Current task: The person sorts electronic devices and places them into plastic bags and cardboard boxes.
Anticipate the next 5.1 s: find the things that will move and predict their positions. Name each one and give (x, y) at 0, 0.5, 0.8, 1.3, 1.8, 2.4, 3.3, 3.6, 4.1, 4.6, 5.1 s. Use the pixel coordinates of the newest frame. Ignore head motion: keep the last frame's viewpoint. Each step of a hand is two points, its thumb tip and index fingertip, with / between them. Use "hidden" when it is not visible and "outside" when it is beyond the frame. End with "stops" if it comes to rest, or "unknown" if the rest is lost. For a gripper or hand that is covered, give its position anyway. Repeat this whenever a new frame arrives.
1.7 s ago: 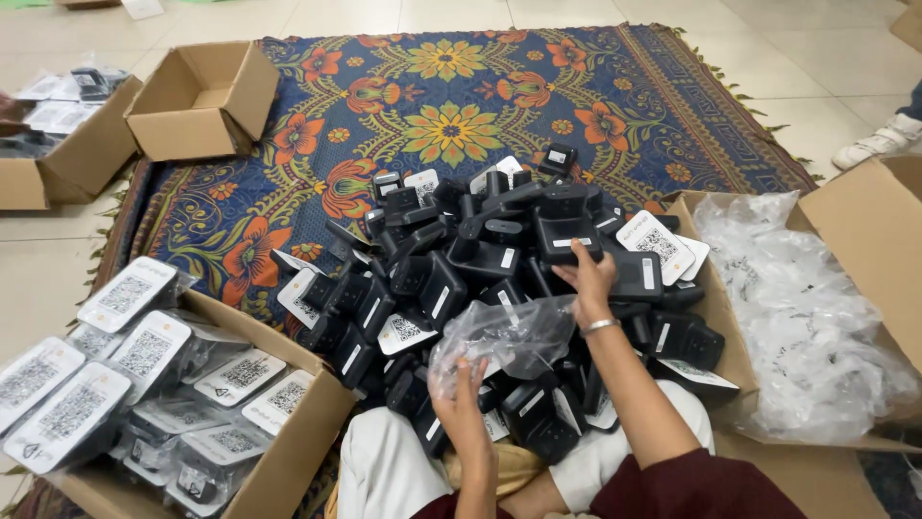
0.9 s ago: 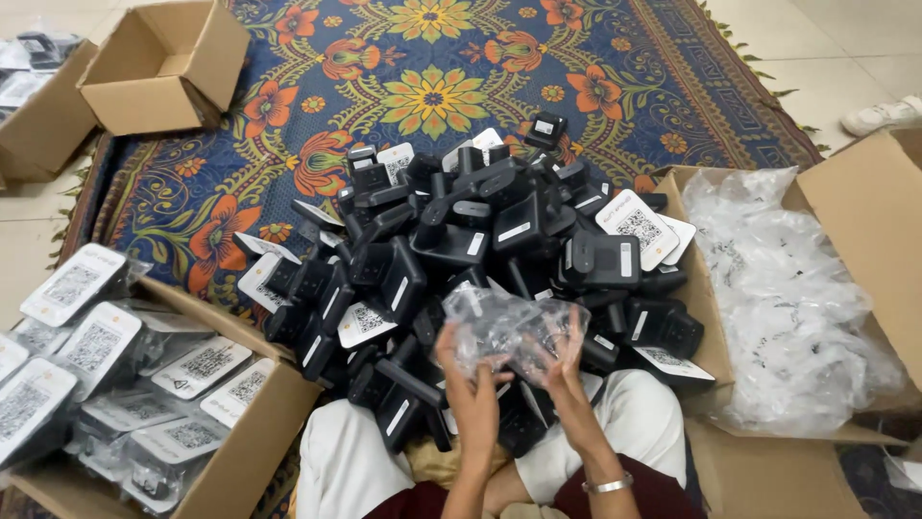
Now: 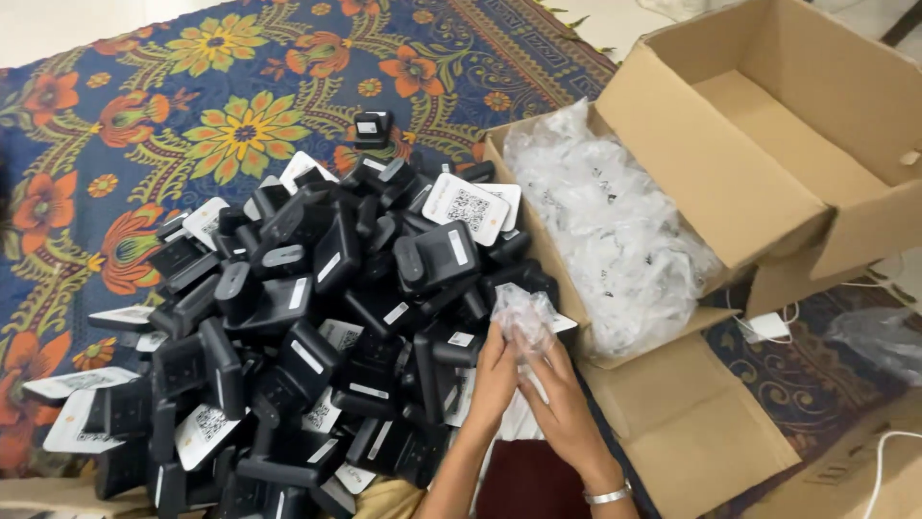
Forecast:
clear plastic bag: (524, 320) (590, 226) hidden hidden hidden hidden hidden hidden hidden hidden hidden
black QR-code speaker device: outside outside outside outside outside outside outside outside outside outside (221, 498)
clear plastic bag: outside outside outside outside outside outside outside outside outside outside (250, 482)
left hand: (513, 339)/(518, 316) (573, 337)/(567, 307) (561, 327)/(562, 309) (556, 330)/(558, 314) (566, 330)/(570, 314) (558, 366)/(560, 346) (115, 514)/(98, 497) outside outside outside outside/(189, 504)
right hand: (519, 383)/(522, 338) (573, 231)/(577, 202) (546, 234)/(539, 238) (543, 256)/(539, 251) (540, 263)/(541, 264) (547, 262)/(559, 243) outside/(89, 517) outside outside outside (324, 415)/(300, 423)

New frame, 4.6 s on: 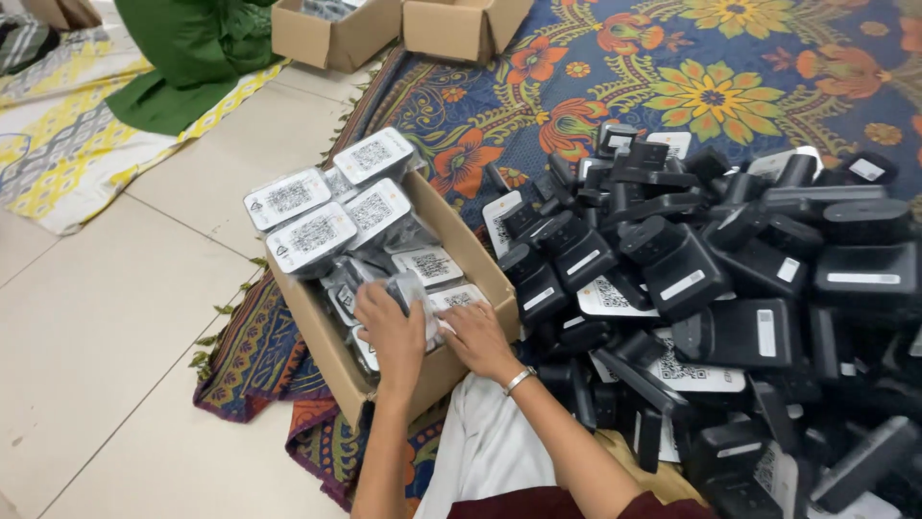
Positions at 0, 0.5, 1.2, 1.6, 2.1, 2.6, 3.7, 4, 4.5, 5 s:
black QR-code speaker device: (403, 298) (592, 362) (651, 427) (660, 438) (712, 421) (672, 242) (579, 197) (578, 207) stops
clear plastic bag: (405, 298) (611, 372) (686, 435) (682, 444) (643, 402) (583, 334) (591, 327) (606, 352) (718, 438) outside
left hand: (420, 305)/(383, 284) (536, 349)/(557, 340) (600, 383)/(614, 368) (605, 379)/(633, 376) (566, 360)/(583, 388) (504, 347)/(527, 339) (550, 343)/(553, 331) (547, 348)/(547, 332) (688, 441)/(688, 405) (900, 500)/(881, 471)
right hand: (441, 330)/(439, 316) (719, 393)/(677, 374) (790, 452)/(749, 429) (722, 450)/(704, 430) (790, 441)/(761, 424) (722, 265)/(715, 249) (570, 238)/(586, 192) (598, 316)/(604, 273) (723, 432)/(738, 388) outside

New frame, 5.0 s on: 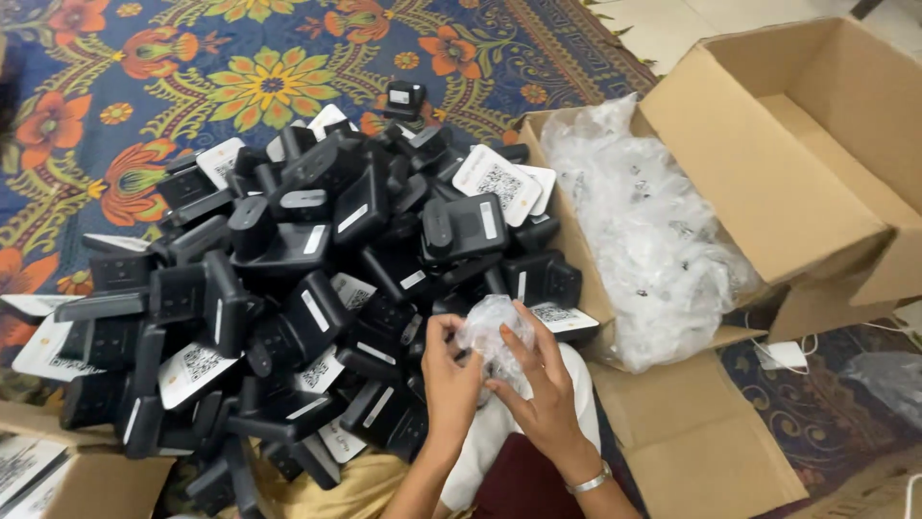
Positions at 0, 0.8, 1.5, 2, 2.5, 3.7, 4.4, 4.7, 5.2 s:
black QR-code speaker device: outside outside outside outside outside outside (301, 385) (252, 406) (269, 397)
clear plastic bag: outside outside outside outside outside outside (309, 389) (296, 391) (288, 391)
left hand: (480, 338)/(462, 328) (576, 326)/(582, 301) (562, 310)/(570, 284) (333, 355)/(328, 322) outside outside (272, 408)/(261, 357) (202, 430)/(217, 373) (211, 421)/(225, 374)
right hand: (483, 379)/(503, 322) (565, 257)/(563, 239) (579, 255)/(576, 230) (414, 292)/(388, 253) outside (80, 490)/(65, 497) (374, 365)/(371, 342) (434, 306)/(441, 291) (338, 386)/(351, 353)

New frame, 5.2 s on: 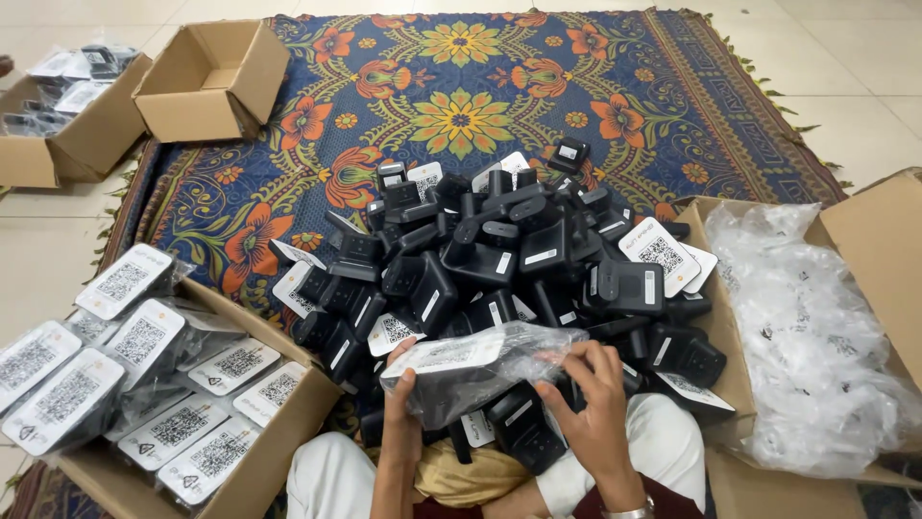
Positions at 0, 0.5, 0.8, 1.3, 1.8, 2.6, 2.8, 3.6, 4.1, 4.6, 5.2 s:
black QR-code speaker device: (449, 371) (460, 385) (476, 394) (506, 399) (585, 299) (511, 249) stops
clear plastic bag: (483, 371) (484, 388) (486, 395) (472, 399) (408, 344) (420, 341) (480, 331) (669, 334) (767, 332) hidden hidden
left hand: (405, 373)/(409, 340) (412, 372)/(417, 343) (409, 366)/(439, 358) (395, 364)/(412, 371) (330, 383)/(343, 369) (343, 376)/(350, 363) (404, 350)/(414, 335) (652, 342)/(646, 322) (766, 356)/(759, 322) (739, 355)/(733, 327) (656, 337)/(650, 313)
right hand: (532, 381)/(540, 358) (553, 391)/(535, 359) (525, 412)/(511, 368) (553, 415)/(550, 378) (636, 320)/(631, 336) (535, 269)/(542, 265) (561, 304)/(560, 274) (672, 369)/(697, 330) (755, 321)/(772, 307) (725, 313)/(697, 329) (695, 310)/(726, 302)

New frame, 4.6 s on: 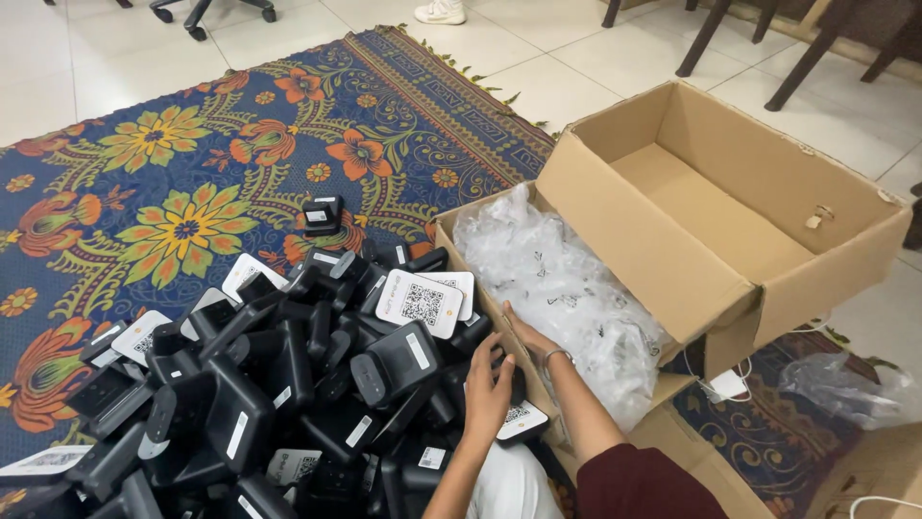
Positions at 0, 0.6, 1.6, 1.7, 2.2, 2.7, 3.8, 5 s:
left hand: (511, 359)/(499, 333) (435, 390)/(422, 366) outside outside outside outside outside outside
right hand: (506, 303)/(501, 320) (474, 324)/(495, 300) outside outside outside outside outside outside

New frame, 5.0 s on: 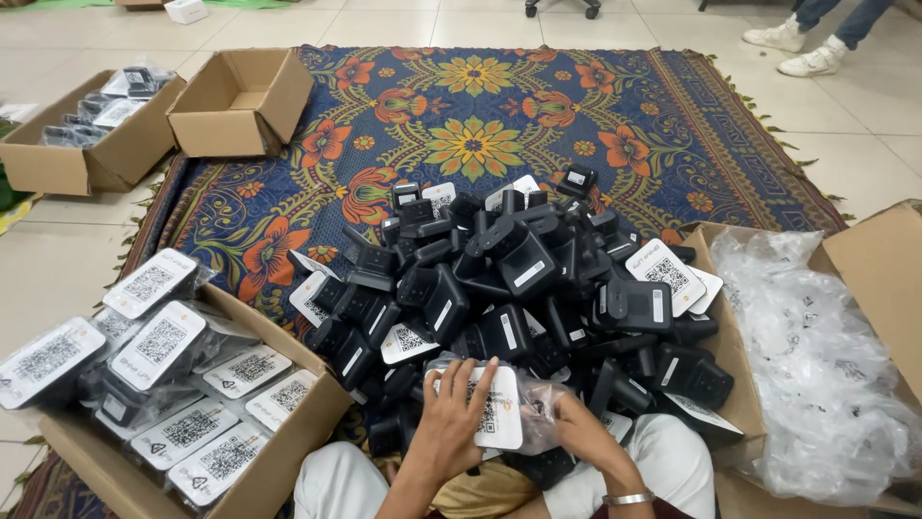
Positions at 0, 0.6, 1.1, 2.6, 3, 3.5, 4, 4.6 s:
black QR-code speaker device: (475, 405) (498, 388) (514, 389) hidden (565, 347) stops
clear plastic bag: (501, 405) (505, 387) (486, 391) (477, 360) (484, 374) (578, 359) (852, 417) hidden
left hand: (473, 437)/(492, 360) (480, 408)/(431, 332) (420, 368)/(438, 370) (419, 363)/(408, 340) (490, 381)/(480, 343) (561, 374)/(542, 336) (709, 428)/(707, 399) (688, 422)/(686, 400)
right hand: (527, 411)/(517, 388) (545, 393)/(541, 375) (556, 384)/(543, 371) (540, 360)/(555, 312) (494, 390)/(488, 362) (562, 421)/(563, 371) (797, 415)/(807, 393) (687, 405)/(687, 408)

